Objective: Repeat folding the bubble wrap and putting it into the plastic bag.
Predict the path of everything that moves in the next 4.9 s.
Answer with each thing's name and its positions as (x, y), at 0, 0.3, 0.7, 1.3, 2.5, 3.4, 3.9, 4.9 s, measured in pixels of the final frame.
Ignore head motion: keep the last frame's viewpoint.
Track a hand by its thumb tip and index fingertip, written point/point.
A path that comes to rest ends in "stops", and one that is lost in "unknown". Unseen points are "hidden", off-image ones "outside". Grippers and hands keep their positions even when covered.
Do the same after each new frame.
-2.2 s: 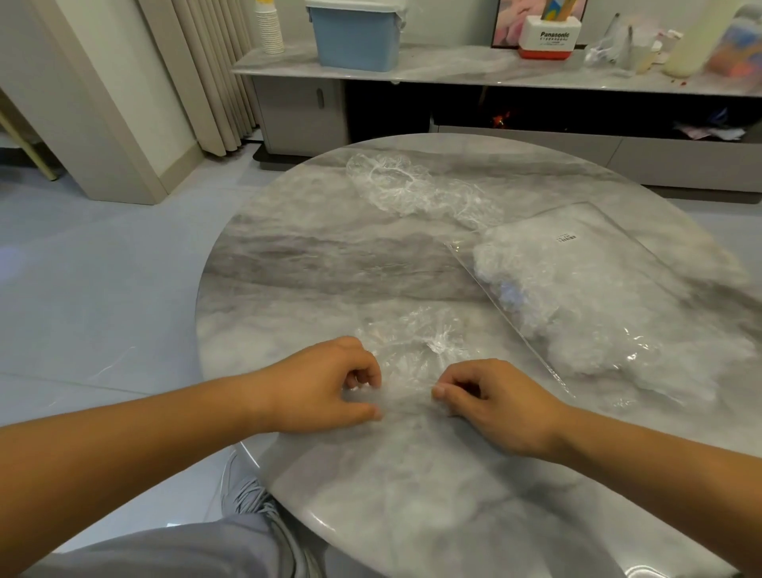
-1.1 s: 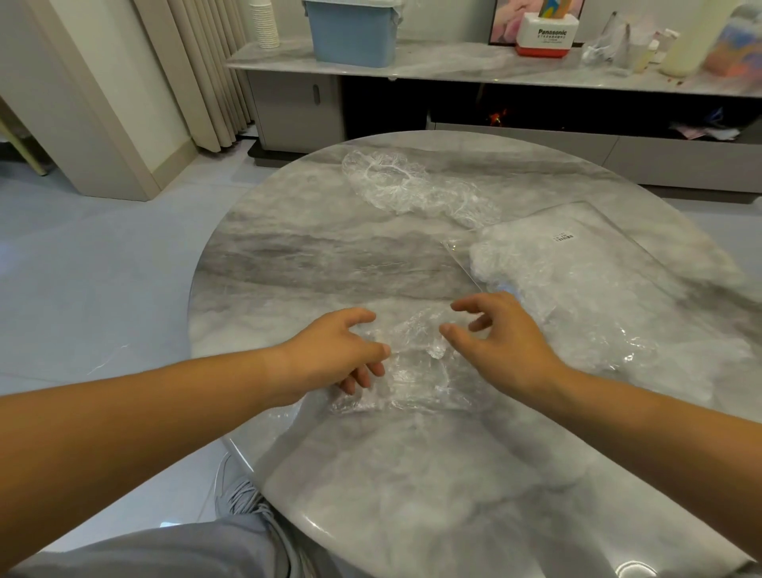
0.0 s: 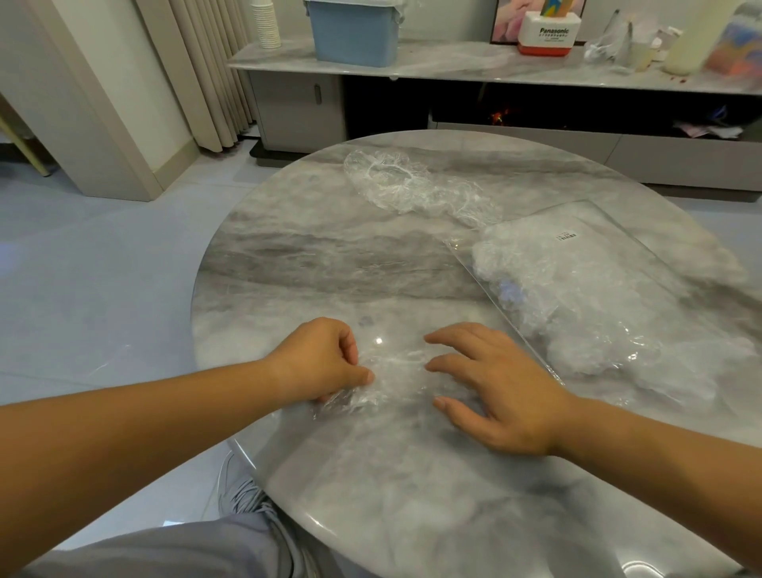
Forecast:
clear crinkled plastic wrap: (393, 381) (380, 386) (371, 387) (411, 386) (399, 386) (511, 312) (743, 406) (690, 377)
clear plastic bag of wraps: (601, 301) (601, 301) (601, 301) (601, 301) (601, 301) (601, 301) (601, 301) (605, 286)
left hand: (375, 377)/(350, 365) (374, 379)/(350, 316) (356, 373)/(321, 366) (395, 321)/(403, 368) (407, 315)/(412, 354) (468, 273)/(491, 306) (665, 392)/(648, 388) (671, 392)/(638, 316)
right hand: (435, 399)/(429, 375) (417, 445)/(405, 410) (414, 445)/(388, 395) (442, 436)/(420, 408) (415, 421)/(396, 415) (561, 287)/(511, 310) outside/(721, 397) outside/(688, 359)

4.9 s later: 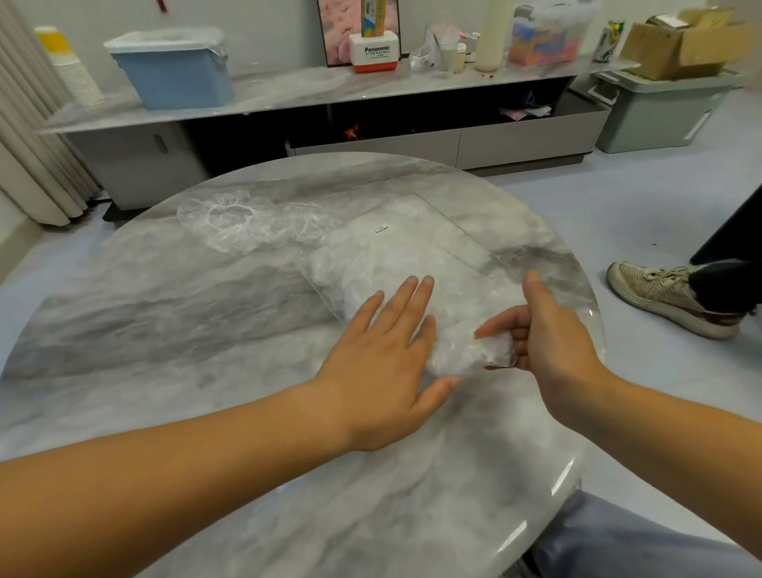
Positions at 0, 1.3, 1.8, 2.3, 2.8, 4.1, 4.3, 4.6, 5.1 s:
clear crinkled plastic wrap: (226, 219) (226, 219) (226, 219) (226, 219) (220, 216) (226, 412) (227, 411) (232, 414) (240, 424)
clear plastic bag of wraps: (411, 284) (399, 292) (405, 291) (469, 291) stops
left hand: (457, 372)/(435, 306) (469, 393)/(477, 322) (443, 380)/(449, 312) (245, 264)/(251, 263) (204, 252)/(218, 255) (188, 499)/(192, 478) (189, 491)/(188, 487) (185, 477)/(186, 477) (184, 456)/(172, 453)
right hand: (528, 274)/(476, 334) (505, 264)/(483, 282) (522, 264)/(514, 285) (256, 231)/(280, 259) (201, 230)/(213, 251) (245, 496)/(265, 449) (237, 502)/(247, 452) (247, 484)/(256, 461) (257, 417)/(269, 434)

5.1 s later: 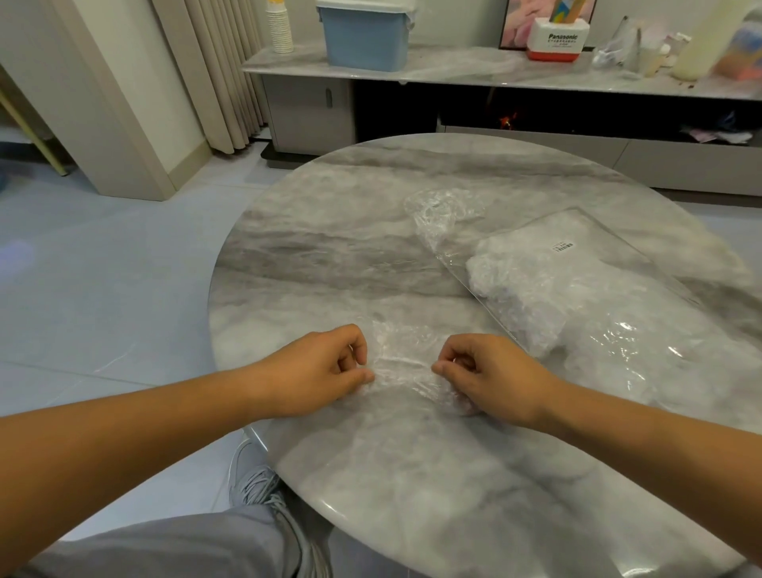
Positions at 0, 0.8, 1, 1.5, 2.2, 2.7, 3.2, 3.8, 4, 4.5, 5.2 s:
clear crinkled plastic wrap: (405, 364) (400, 361) (403, 377) (408, 396) (398, 416) (385, 414) (380, 405) (427, 428) (431, 422) (418, 403) (409, 402)
left hand: (372, 373)/(362, 367) (387, 373)/(367, 323) (387, 375)/(360, 339) (390, 381)/(374, 338) (379, 407)/(373, 390) (361, 376)/(354, 337) (352, 370)/(331, 352) (393, 381)/(402, 396) (382, 383)/(400, 401) (403, 371)/(423, 390) (396, 356)/(404, 385)
right hand: (435, 362)/(445, 381) (398, 355)/(419, 310) (397, 371)/(415, 343) (386, 387)/(412, 343) (384, 417)/(396, 392) (410, 474)/(393, 420) (407, 471)/(386, 417) (433, 371)/(446, 362) (430, 397)/(468, 392) (421, 341)/(406, 379) (432, 415)/(408, 407)

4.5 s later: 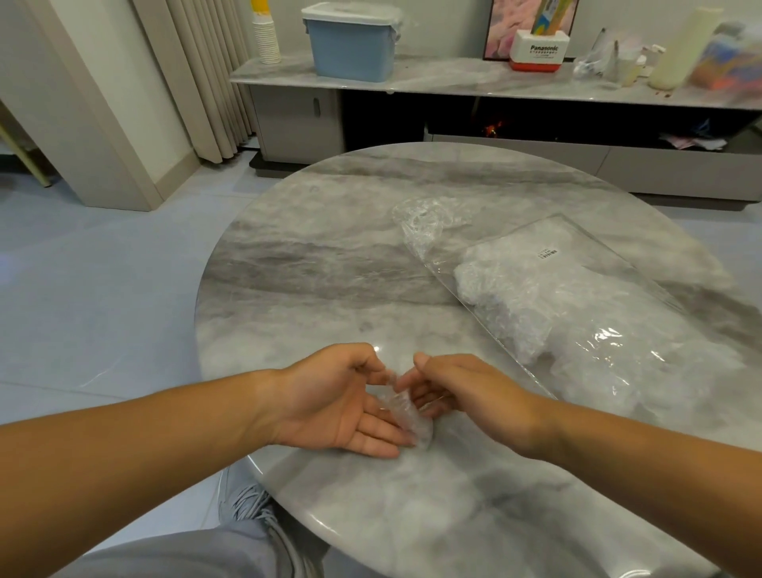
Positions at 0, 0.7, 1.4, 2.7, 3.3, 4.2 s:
clear crinkled plastic wrap: (407, 414) (398, 413) outside hidden hidden hidden
clear crinkled plastic wrap: (431, 222) (431, 222) (431, 222) (431, 222) (431, 222) (395, 290)
clear plastic bag of wraps: (587, 321) (587, 321) (587, 321) (576, 297) (581, 312) (581, 312)
left hand: (391, 382)/(412, 400) (384, 367)/(393, 395) (699, 317)/(703, 325) (683, 414)/(663, 342) (543, 247)/(523, 251) (388, 364)/(394, 362)
right hand: (409, 351)/(395, 389) (420, 426)/(398, 418) outside (739, 275)/(651, 289) (731, 249)/(689, 282) (409, 289)/(422, 324)

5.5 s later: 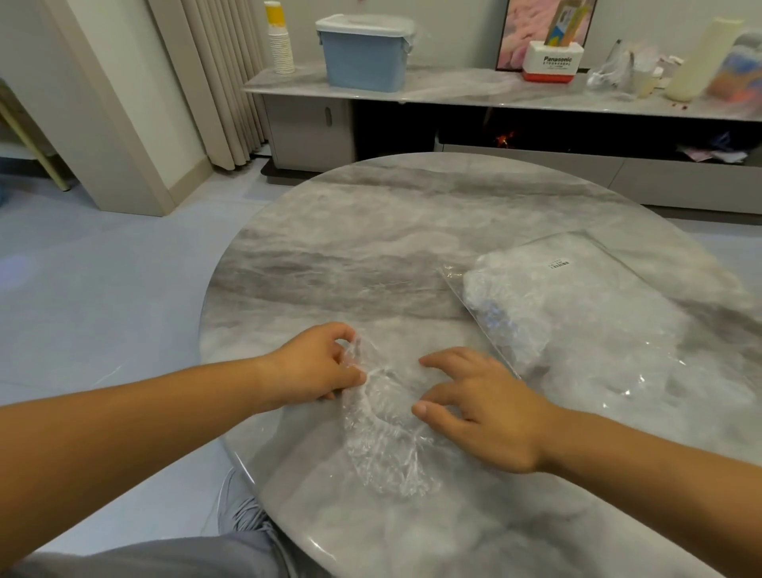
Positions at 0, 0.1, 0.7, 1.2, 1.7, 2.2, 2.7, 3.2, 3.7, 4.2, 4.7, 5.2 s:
clear crinkled plastic wrap: (391, 417) (397, 411) (408, 390) (406, 379) (400, 383) (405, 387) (397, 408) (380, 420) (385, 427) (412, 447) (424, 450) (430, 456)
left hand: (365, 377)/(361, 346) (358, 378)/(358, 350) (382, 469)/(387, 445) (377, 397)/(372, 401) (375, 392)/(368, 371) (391, 377)/(386, 343) (388, 362)/(391, 383) (381, 373)/(343, 347) (374, 390)/(340, 384) (405, 404)/(404, 394) (402, 401)/(414, 412) (403, 382)/(411, 415)
right hand: (419, 405)/(416, 418) (425, 371)/(440, 401) (433, 475)/(428, 435) (419, 455)/(433, 423) (422, 395)/(438, 401) (409, 371)/(426, 314) (415, 424)/(404, 386) (415, 497)/(407, 450) (415, 507)/(403, 456) (418, 490)/(398, 439) (432, 469)/(409, 437) (439, 432)/(469, 447)

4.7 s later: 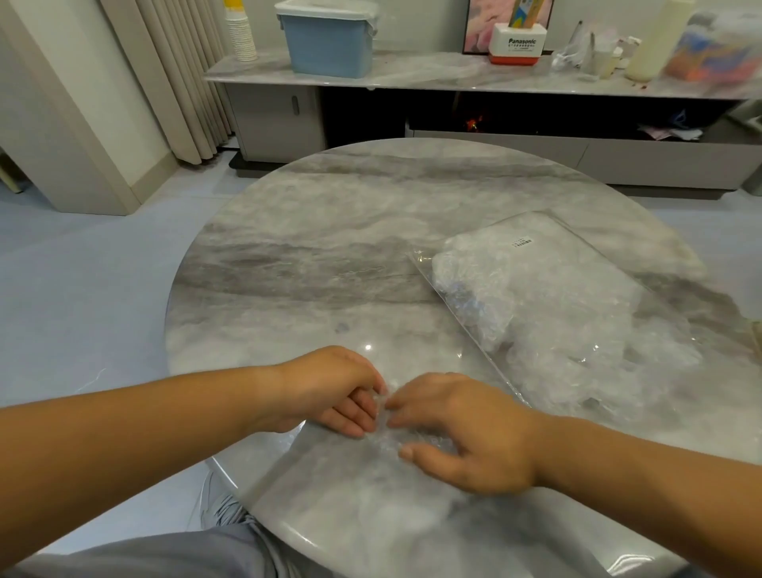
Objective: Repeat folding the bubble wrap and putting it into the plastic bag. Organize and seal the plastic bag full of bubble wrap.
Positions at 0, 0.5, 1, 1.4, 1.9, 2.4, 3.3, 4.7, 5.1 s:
clear crinkled plastic wrap: (393, 429) (400, 435) (402, 425) (390, 414) (365, 423) (594, 315) (650, 369) hidden hidden
clear plastic bag of wraps: (555, 309) (555, 309) (555, 309) (555, 309) (555, 309) (555, 309) (559, 291) (521, 299) (515, 301)
left hand: (372, 384)/(384, 394) (371, 365)/(381, 397) (379, 355)/(386, 393) (378, 357)/(391, 385) (378, 366)/(378, 397) (537, 253)/(552, 288) (644, 427)/(642, 338) (535, 368)/(527, 371) (511, 342)/(501, 342)
right hand: (399, 447)/(379, 418) (408, 411)/(438, 424) (405, 373)/(414, 385) (397, 357)/(377, 387) (367, 465)/(353, 433) (630, 253)/(578, 300) (720, 306)/(617, 329) (633, 326)/(577, 338) (621, 375)/(601, 335)

